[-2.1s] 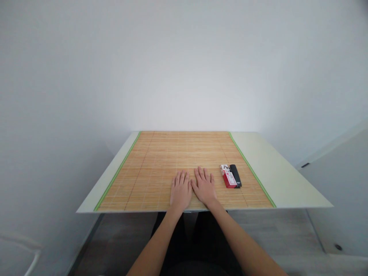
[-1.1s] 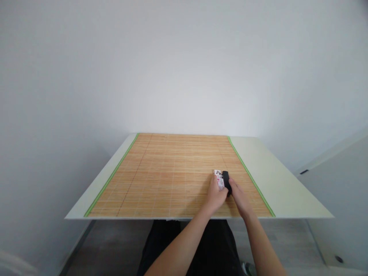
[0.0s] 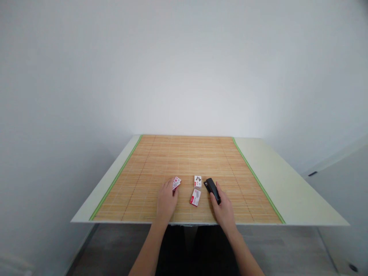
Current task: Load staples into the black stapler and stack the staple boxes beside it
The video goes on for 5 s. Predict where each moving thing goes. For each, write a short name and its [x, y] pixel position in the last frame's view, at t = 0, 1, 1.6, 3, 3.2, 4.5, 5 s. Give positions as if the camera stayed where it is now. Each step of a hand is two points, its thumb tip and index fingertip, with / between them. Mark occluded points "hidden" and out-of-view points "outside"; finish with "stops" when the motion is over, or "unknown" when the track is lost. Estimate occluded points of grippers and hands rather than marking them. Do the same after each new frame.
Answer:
black stapler: [213, 190] [207, 189] [195, 184] [208, 186] stops
red and white sliding staple box: [195, 197] [191, 201] [192, 200] [199, 204] [199, 204] [192, 202] [191, 202]
left hand: [177, 187]/[178, 178] [194, 205]/[196, 194] [197, 206]/[195, 191] [194, 210]/[194, 201] [192, 209]/[192, 202] [191, 208]/[189, 197] [190, 207]/[189, 199]
right hand: [213, 195]/[217, 183] [210, 195]/[208, 186] [190, 186]/[190, 182] [208, 208]/[207, 198] [205, 210]/[203, 201] [194, 191]/[193, 191] [193, 204]/[192, 204]

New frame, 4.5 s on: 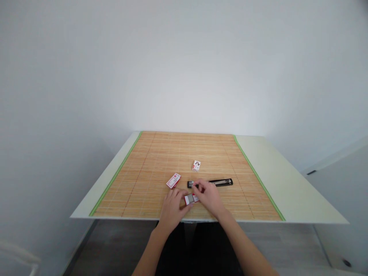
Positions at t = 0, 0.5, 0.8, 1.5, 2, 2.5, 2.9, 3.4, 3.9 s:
black stapler: [210, 183] [210, 183] [210, 183] [210, 183] [208, 183] [195, 182] [202, 185] [203, 186] [205, 186]
red-bordered staple box: [174, 180] [174, 180] [174, 180] [174, 180] [174, 180] [174, 180] [175, 180] [164, 180] [164, 190]
red-bordered staple box: hidden hidden hidden hidden hidden hidden hidden [171, 181] [155, 175]
left hand: [191, 205]/[190, 194] [190, 204]/[190, 196] [190, 205]/[189, 195] [195, 204]/[191, 191] [198, 203]/[194, 186] [196, 204]/[194, 189] [179, 182]/[177, 173] [167, 180]/[163, 173] [170, 190]/[163, 181]
right hand: [194, 188]/[193, 188] [194, 201]/[193, 201] [203, 202]/[200, 195] [206, 202]/[206, 192] [223, 177]/[219, 171] [191, 185]/[189, 177] [204, 187]/[201, 178] [205, 188]/[202, 178] [206, 188]/[205, 179]

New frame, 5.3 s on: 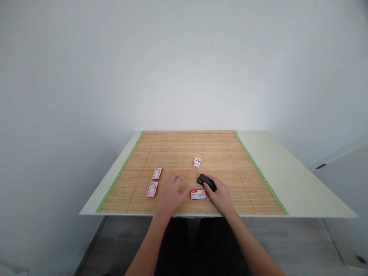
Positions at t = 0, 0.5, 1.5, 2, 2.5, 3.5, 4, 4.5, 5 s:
black stapler: [206, 182] [207, 183] [208, 183] [198, 189] [171, 180] [160, 180] stops
red and white sliding staple box: [198, 195] [165, 188] [161, 186] [160, 185] [160, 187] [154, 187] stops
red-bordered staple box: [152, 189] [152, 189] [152, 189] hidden hidden [148, 184] [147, 184] [145, 186] [145, 186]
red-bordered staple box: [157, 174] [157, 174] [157, 174] [157, 174] [157, 173] [150, 170] stops
small white staple box with picture: [197, 163] [197, 163] [169, 168] [164, 173] [163, 173] [156, 172] stops
left hand: [186, 186]/[184, 178] [168, 187]/[166, 186] [173, 174]/[176, 171] [164, 181]/[159, 172] [152, 177]/[155, 172] [150, 178]/[152, 171] [150, 177]/[151, 172] [163, 194]/[165, 188] [193, 188]/[192, 175]
right hand: [207, 184]/[206, 177] [208, 184]/[207, 178] [208, 184]/[208, 178] [198, 201]/[197, 187] [171, 194]/[173, 179] [162, 194]/[163, 181] [162, 195]/[164, 179] [190, 193]/[187, 183] unknown

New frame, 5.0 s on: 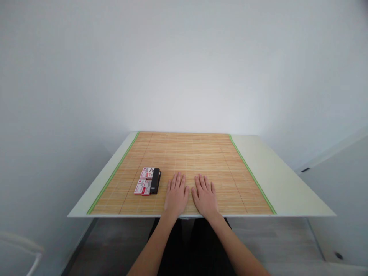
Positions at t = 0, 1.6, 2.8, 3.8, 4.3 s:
left hand: [188, 188]/[187, 176] [208, 245]/[222, 230] [183, 188]/[184, 178] stops

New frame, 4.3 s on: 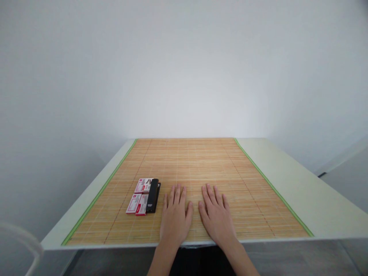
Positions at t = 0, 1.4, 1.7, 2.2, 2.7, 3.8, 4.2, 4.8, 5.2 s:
black stapler: [153, 195] [153, 195] [153, 195] [153, 195] [153, 195] [153, 195] [153, 195] [197, 189] [197, 189]
left hand: [190, 204]/[188, 188] [196, 200]/[189, 185] [196, 201]/[190, 184] [195, 200]/[189, 184] [195, 202]/[191, 186] [191, 204]/[196, 188] [192, 204]/[197, 189] [191, 209]/[192, 194] [198, 213]/[195, 197]
right hand: [202, 204]/[203, 187] [202, 201]/[204, 184] [202, 201]/[205, 184] [202, 200]/[205, 185] [203, 200]/[205, 184] [177, 191]/[181, 183] [148, 194]/[154, 189] [198, 193]/[195, 188] [189, 193]/[193, 189]

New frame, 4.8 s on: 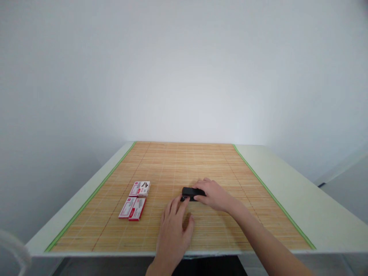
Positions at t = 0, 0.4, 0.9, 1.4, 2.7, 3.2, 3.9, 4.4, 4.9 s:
black stapler: [194, 194] [194, 194] [204, 196] stops
red and white sliding staple box: [137, 209] [137, 209] [137, 209] [137, 209] [201, 220] [196, 220] [191, 220] [203, 219] [201, 221]
left hand: [187, 215]/[189, 199] [194, 219]/[192, 202] [191, 219]/[192, 198] [161, 213]/[162, 200] [192, 228]/[194, 217] [188, 227]/[188, 218] [188, 228]/[188, 218] [188, 228]/[188, 218] [197, 231]/[198, 218]
right hand: [196, 198]/[192, 192] [186, 198]/[190, 194] [225, 184]/[220, 184] [245, 200]/[240, 195] [210, 228]/[204, 212] [200, 218]/[200, 220] [198, 214]/[196, 219] [214, 214]/[211, 215] [208, 227]/[206, 227]

